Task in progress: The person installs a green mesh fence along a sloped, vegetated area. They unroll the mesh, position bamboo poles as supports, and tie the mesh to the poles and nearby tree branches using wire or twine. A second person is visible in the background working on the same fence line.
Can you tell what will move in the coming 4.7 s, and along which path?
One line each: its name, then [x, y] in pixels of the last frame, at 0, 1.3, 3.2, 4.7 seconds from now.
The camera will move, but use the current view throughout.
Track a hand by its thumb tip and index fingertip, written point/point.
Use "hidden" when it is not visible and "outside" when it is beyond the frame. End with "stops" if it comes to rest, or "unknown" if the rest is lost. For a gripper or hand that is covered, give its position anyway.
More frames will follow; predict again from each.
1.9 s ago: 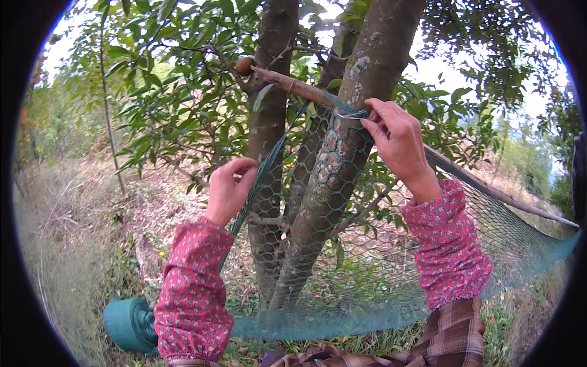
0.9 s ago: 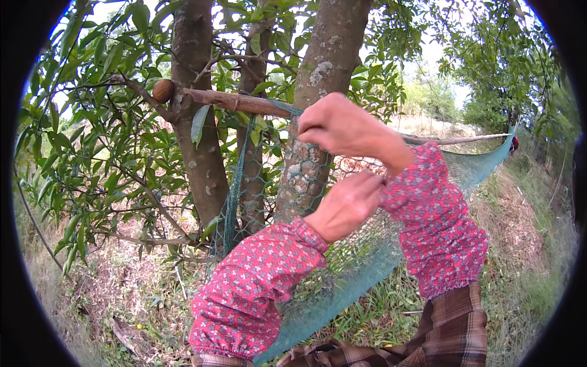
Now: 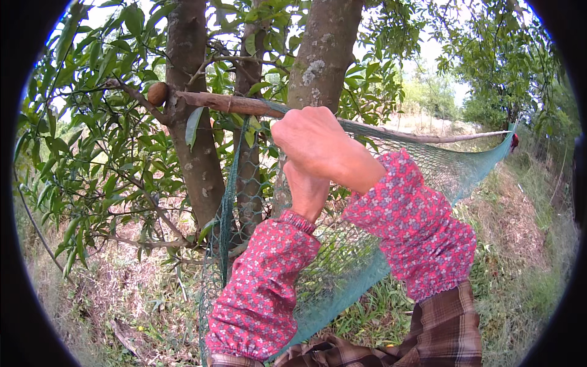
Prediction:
short piece of metal wire: hidden [309, 111] [294, 103] [314, 94]
left hand: [325, 149]/[321, 152] [282, 117]/[281, 106] [332, 125]/[342, 129] [313, 111]/[320, 120]
right hand: [295, 141]/[301, 140] [323, 119]/[325, 134] [311, 116]/[317, 120] [322, 97]/[325, 105]

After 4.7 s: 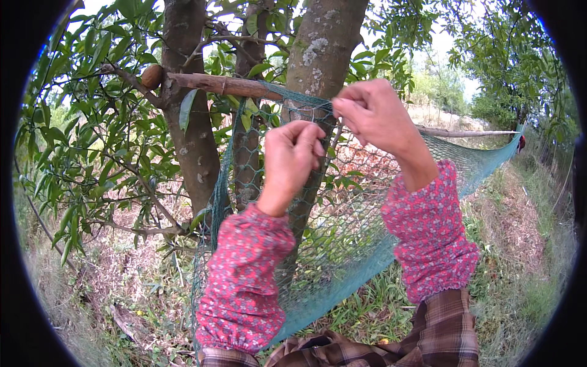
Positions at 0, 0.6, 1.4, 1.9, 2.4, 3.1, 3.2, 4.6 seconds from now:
short piece of metal wire: [316, 112] [316, 111] [313, 119] hidden hidden [245, 283] [238, 282] [153, 207]
left hand: [315, 123]/[323, 133] [294, 97]/[295, 117] [277, 123]/[277, 101] [232, 130]/[228, 126] [200, 185]/[199, 172] [215, 317]/[222, 314] [195, 315]/[200, 310] [134, 217]/[134, 218]
right hand: [326, 111]/[329, 120] [316, 141]/[329, 137] [338, 107]/[334, 98] [462, 84]/[450, 83] [527, 183]/[521, 179] [332, 188]/[322, 212] [314, 192]/[304, 215] [175, 203]/[181, 200]

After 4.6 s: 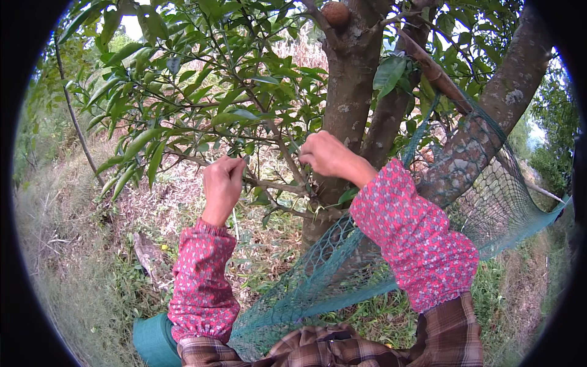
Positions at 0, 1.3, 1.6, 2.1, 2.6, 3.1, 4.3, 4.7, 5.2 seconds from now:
green mesh netting: [358, 252] [424, 218] [429, 213] [441, 208] [452, 236] [444, 223] [436, 255] [497, 248] [474, 273]
left hand: [244, 163]/[242, 163] [428, 101]/[425, 109] [411, 73]/[411, 81] [410, 38]/[412, 47] [409, 65]/[412, 69] [402, 61]/[411, 63] [420, 183]/[418, 185] [465, 188]/[461, 193] [461, 235]/[461, 236]
right hand: [301, 161]/[309, 159] [450, 91]/[449, 90] [455, 90]/[453, 89] [457, 50]/[454, 50] [445, 67]/[442, 65] [441, 99]/[447, 88] [461, 126]/[463, 115] [460, 125]/[467, 112] [482, 272]/[485, 266]

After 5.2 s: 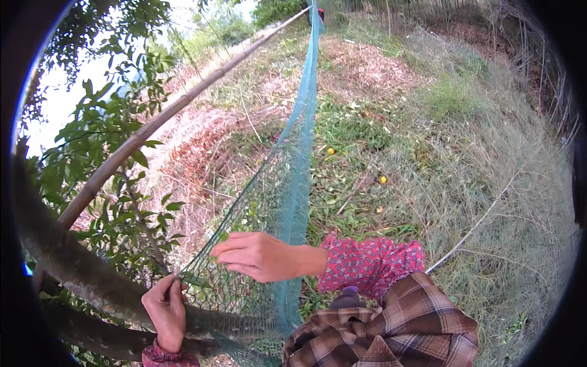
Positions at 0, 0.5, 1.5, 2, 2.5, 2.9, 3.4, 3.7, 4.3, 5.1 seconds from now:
green mesh netting: [266, 216] [282, 216] [308, 44] stops
left hand: [175, 283]/[177, 279] [198, 227]/[198, 230] [263, 165]/[263, 168] [299, 105]/[299, 107] [319, 84]/[318, 87] [331, 60]/[329, 64] [344, 51]/[343, 54] [351, 51]/[349, 52] [354, 41]/[354, 42] [346, 29]/[346, 30]
right hand: [233, 269]/[224, 261] [370, 234]/[368, 233] [344, 129]/[343, 131] [357, 91]/[356, 93] [354, 76]/[354, 78] [351, 61]/[350, 65] [365, 54]/[365, 57] [372, 57]/[371, 59] [368, 37]/[368, 38] [367, 28]/[366, 29]

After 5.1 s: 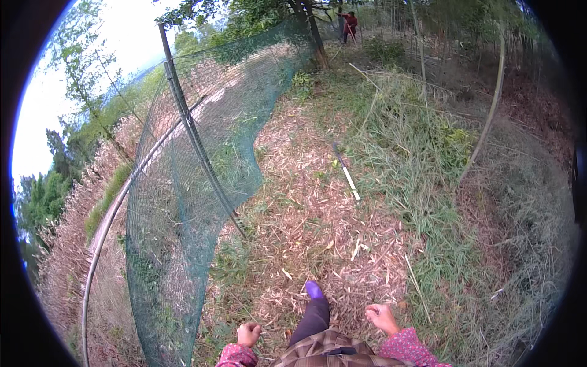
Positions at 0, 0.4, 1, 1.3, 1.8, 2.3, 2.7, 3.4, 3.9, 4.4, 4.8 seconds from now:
green mesh netting: [188, 188] [188, 188] [188, 188] [193, 101] [184, 93] [174, 88] [166, 80] [158, 86] [155, 75] [152, 73] [198, 79]
left hand: [258, 327]/[259, 328] [192, 191]/[190, 186] [146, 91]/[140, 93] [145, 91]/[147, 96] [142, 83]/[144, 86] [131, 62]/[132, 63] [121, 36]/[120, 39] [109, 49]/[110, 53] [105, 49]/[106, 51] [98, 46]/[97, 48] [108, 59]/[109, 62]
right hand: [368, 312]/[366, 309] [339, 229]/[337, 229] [304, 131]/[302, 134] [260, 102]/[258, 104] [154, 67]/[153, 70] [139, 56]/[138, 58] [133, 32]/[130, 35] [121, 39]/[120, 42] [118, 39]/[116, 39] [115, 39]/[114, 41] [131, 51]/[132, 54]

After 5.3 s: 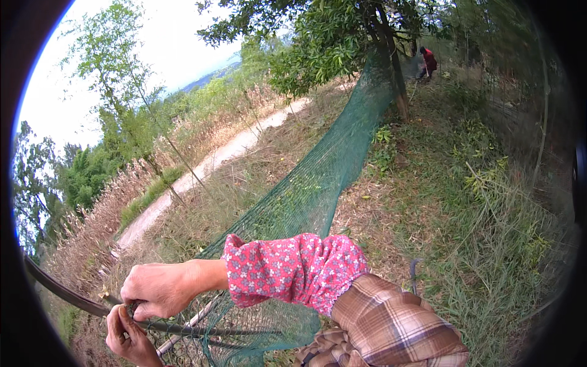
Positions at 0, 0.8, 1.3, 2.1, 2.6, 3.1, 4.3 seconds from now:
green mesh netting: [275, 225] [215, 343] [256, 291] [321, 188] [347, 130] [361, 108] [374, 62]
left hand: [118, 308]/[121, 307] [179, 350]/[175, 350] [178, 359]/[171, 354] [255, 231]/[247, 225] [297, 160]/[295, 168] [325, 118]/[323, 123] [337, 44]/[336, 47]
right hand: [145, 311]/[145, 305] [170, 317]/[170, 312] [281, 259]/[279, 253] [386, 271]/[386, 272] [393, 179]/[393, 181] [420, 151]/[420, 154] [419, 90]/[419, 92]

